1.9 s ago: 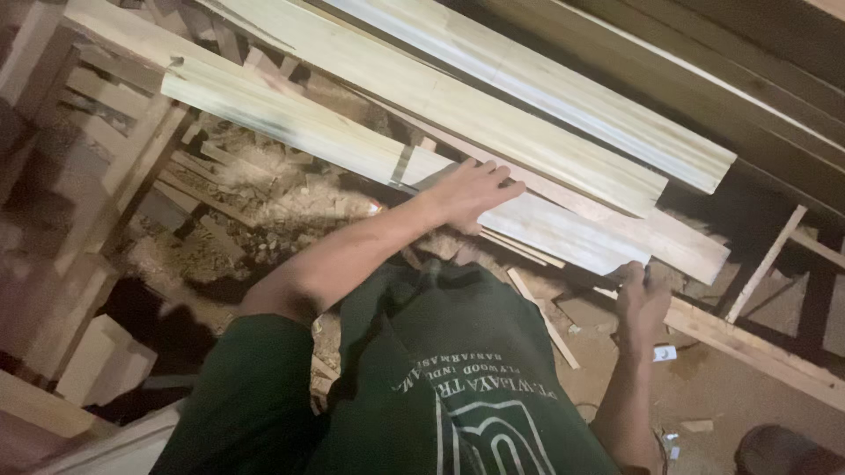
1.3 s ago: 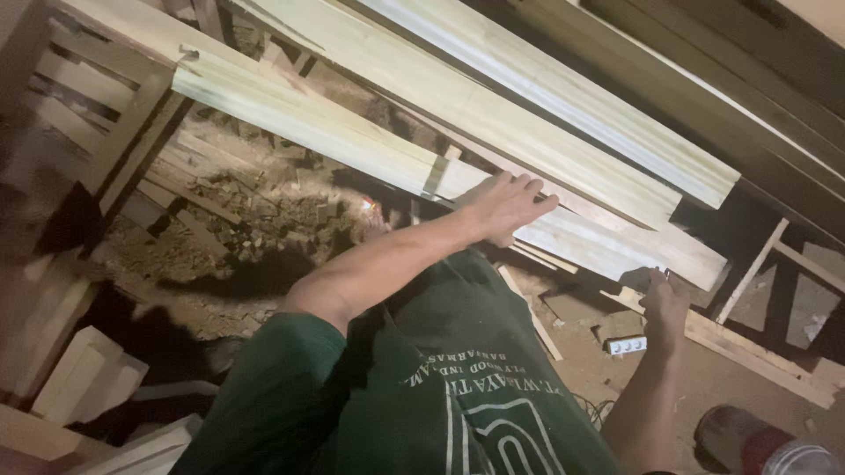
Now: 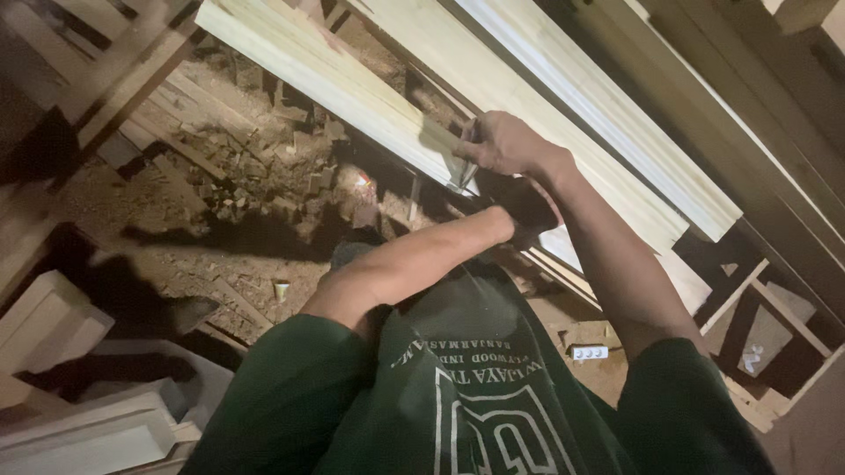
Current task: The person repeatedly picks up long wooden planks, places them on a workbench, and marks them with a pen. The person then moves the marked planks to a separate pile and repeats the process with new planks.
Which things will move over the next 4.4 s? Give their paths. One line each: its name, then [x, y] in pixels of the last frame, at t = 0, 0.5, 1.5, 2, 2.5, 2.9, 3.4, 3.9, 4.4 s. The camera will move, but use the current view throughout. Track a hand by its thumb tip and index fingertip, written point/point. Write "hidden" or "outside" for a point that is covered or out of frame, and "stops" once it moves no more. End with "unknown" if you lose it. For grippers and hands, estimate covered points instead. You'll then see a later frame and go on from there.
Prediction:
short pale plank with slotted ends: [549, 227] [550, 230] [393, 97] [401, 102] [401, 110] [396, 107] [399, 109] [401, 106] [404, 113]
dark pen: [470, 149] [476, 125] [568, 155] [539, 143] [543, 147] [541, 145] [535, 147] [536, 150] [598, 186]
left hand: [526, 233]/[573, 206] [531, 230]/[560, 211] [369, 110]/[397, 62] [366, 124]/[407, 62] [298, 18]/[282, 18] [293, 15]/[289, 50] [293, 16]/[293, 31] [295, 20]/[290, 35] [420, 137]/[421, 85]
right hand: [457, 151]/[467, 148] [465, 144]/[481, 140] [510, 211]/[543, 163] [494, 210]/[526, 154] [495, 205]/[523, 155] [490, 207]/[520, 156] [485, 205]/[519, 155] [482, 208]/[521, 153] [588, 201]/[586, 181]

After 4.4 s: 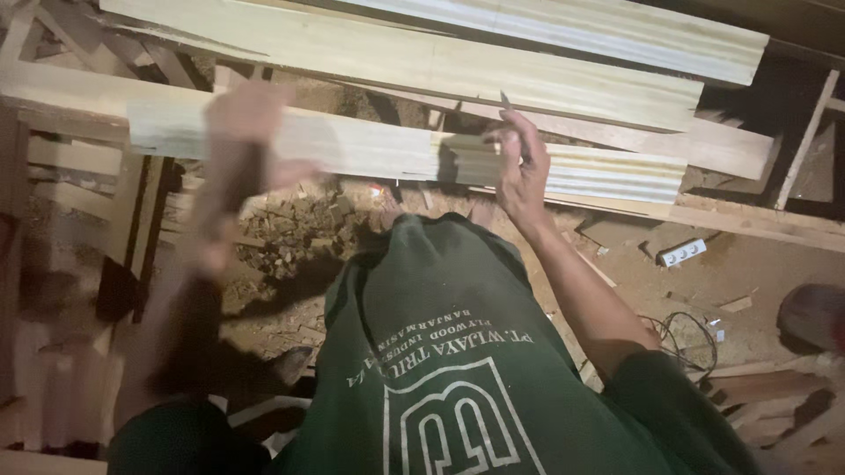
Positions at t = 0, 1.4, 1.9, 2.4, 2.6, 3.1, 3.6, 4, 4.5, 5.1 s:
short pale plank with slotted ends: [291, 140] [259, 164] [284, 184] [281, 177] [287, 173] [287, 183] [272, 277] [275, 282] [285, 293] [270, 300]
long pale plank with striped grain: [446, 160] [446, 160] [446, 160] [446, 160] [446, 160] [446, 160] [365, 165] [354, 134] [338, 178] [287, 178]
dark pen: [511, 116] [376, 82] [100, 134] [113, 101] [125, 125] [218, 48] [381, 141] [390, 121] [389, 155] [389, 126]
left hand: [318, 153]/[292, 105] [352, 193]/[370, 138] [386, 190]/[390, 150] [392, 191]/[402, 149] [401, 186]/[409, 137] [410, 173]/[413, 145] [398, 250]/[388, 218] [382, 248]/[375, 221] [379, 248]/[377, 235] [370, 255]/[365, 239]
right hand: [506, 138]/[500, 116] [377, 79]/[369, 77] [78, 136]/[120, 143] [101, 112]/[116, 100] [114, 136]/[131, 121] [203, 57]/[218, 49] [380, 180]/[369, 118] [388, 152]/[390, 95] [391, 165]/[383, 141] [369, 142]/[387, 109]

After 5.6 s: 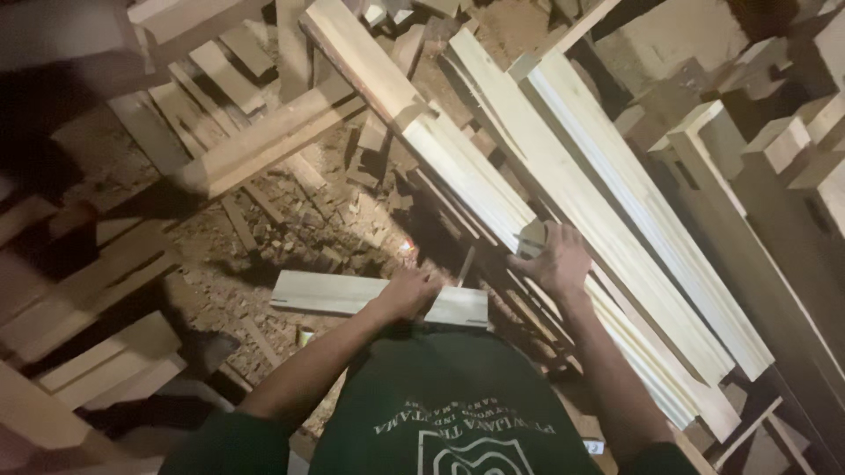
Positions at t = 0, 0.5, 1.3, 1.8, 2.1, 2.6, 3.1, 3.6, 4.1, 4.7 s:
short pale plank with slotted ends: [380, 300] [383, 298] [493, 240] [588, 196] [578, 190] [611, 152] stops
long pale plank with striped grain: [545, 261] [544, 264] [529, 187] stops
long pale greenish plank: hidden hidden hidden hidden hidden outside outside outside outside [64, 343]
dark pen: [531, 243] [536, 252] [592, 312] [665, 286] [671, 263] [637, 241] hidden hidden hidden hidden
left hand: [429, 308]/[434, 289] [428, 298]/[436, 283] [528, 305]/[573, 259] [497, 333]/[502, 281] [472, 339]/[468, 292] [449, 322]/[436, 289] [298, 292]/[267, 283] [177, 390]/[109, 409] [154, 324]/[78, 348] [271, 286]/[218, 296]
right hand: [513, 261]/[549, 228] [517, 252]/[530, 247] [586, 303]/[571, 291] [656, 266]/[638, 260] [661, 256]/[652, 272] [611, 243]/[611, 244] [544, 411]/[510, 413] [434, 437]/[403, 435] [333, 385]/[313, 384] [296, 294]/[302, 307]

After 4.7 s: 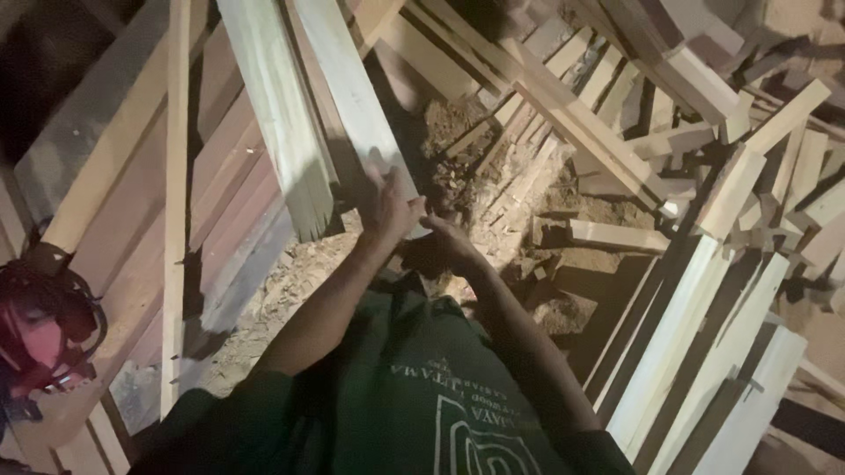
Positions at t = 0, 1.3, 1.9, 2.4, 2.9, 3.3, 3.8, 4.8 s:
short pale plank with slotted ends: [734, 433] [734, 433] [734, 433] [734, 433] [719, 449] outside outside outside
long pale greenish plank: [346, 79] [598, 256] [666, 373] [683, 393] [652, 387] [638, 378] stops
left hand: [423, 196]/[392, 159] [550, 138]/[586, 177] [694, 326]/[673, 324] [677, 420]/[716, 408] [679, 444]/[743, 457] outside outside outside
right hand: [428, 219]/[416, 230] outside outside outside outside outside outside outside

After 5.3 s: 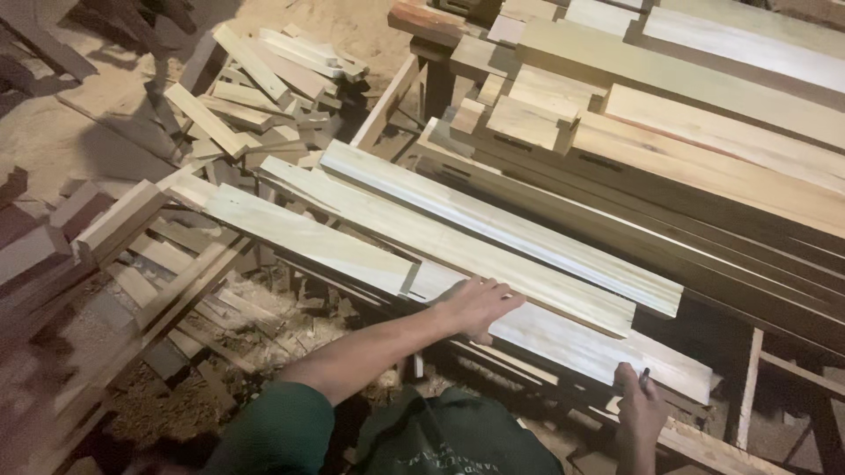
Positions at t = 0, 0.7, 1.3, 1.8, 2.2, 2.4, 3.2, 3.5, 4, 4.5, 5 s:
short pale plank with slotted ends: [528, 323] [526, 323] [518, 323] [513, 325] [518, 322] [515, 317] [510, 330] [510, 326] [518, 317] [508, 324] [385, 283]
dark pen: [644, 380] [646, 377] [634, 375] [628, 369] [635, 363] [643, 368] [414, 266] [415, 262] [423, 239] [544, 260] [507, 319]
left hand: [483, 342]/[520, 298] [483, 341]/[519, 299] [473, 342]/[511, 301] [467, 339]/[505, 296] [476, 340]/[512, 297] [480, 340]/[516, 295] [487, 333]/[514, 298] [489, 334]/[513, 301] [494, 334]/[512, 304] [475, 339]/[503, 309] [348, 295]/[378, 255]
right hand: [626, 367]/[620, 377] [626, 364]/[623, 372] [617, 369]/[608, 373] [610, 363]/[608, 369] [617, 358]/[613, 363] [627, 359]/[631, 374] [407, 256]/[418, 263] [404, 255]/[415, 254] [412, 239]/[425, 241] [528, 252]/[535, 254] [484, 349]/[510, 307]

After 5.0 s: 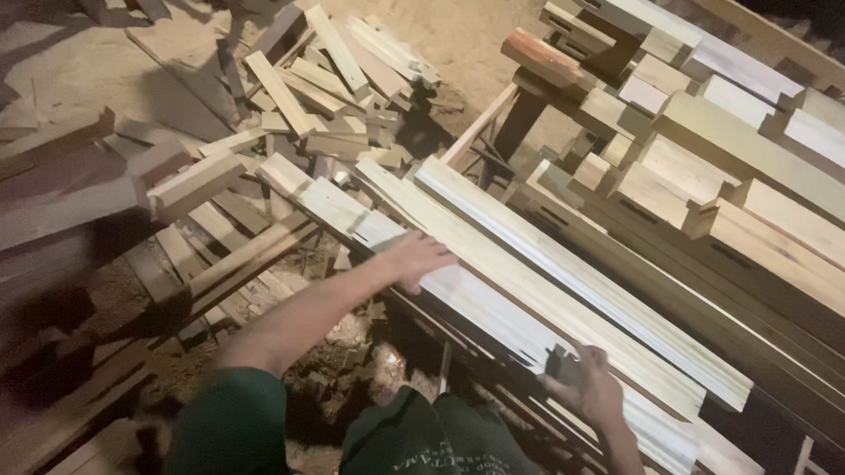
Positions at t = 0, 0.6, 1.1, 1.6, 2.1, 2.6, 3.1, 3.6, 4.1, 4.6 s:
short pale plank with slotted ends: [456, 290] [457, 287] [464, 264] [494, 281] [486, 275] [489, 276] [482, 275] [476, 278] stops
dark pen: [570, 356] [570, 350] [572, 344] [575, 339] [568, 341] [572, 344] [568, 342] [572, 341] [600, 348] [630, 355]
left hand: [416, 293]/[454, 260] [421, 293]/[461, 257] [437, 279]/[461, 250] [450, 281]/[480, 253] [448, 279]/[483, 246] [449, 280]/[481, 249] [450, 286]/[476, 262] [445, 284]/[480, 252] [438, 284]/[474, 251] [445, 284]/[473, 255]
right hand: [542, 381]/[574, 344] [560, 369]/[569, 335] [562, 381]/[599, 343] [547, 365]/[583, 317] [542, 365]/[577, 319] [544, 365]/[576, 328] [545, 360]/[574, 328] [546, 364]/[573, 327] [540, 368]/[569, 325] [624, 349]/[623, 334]

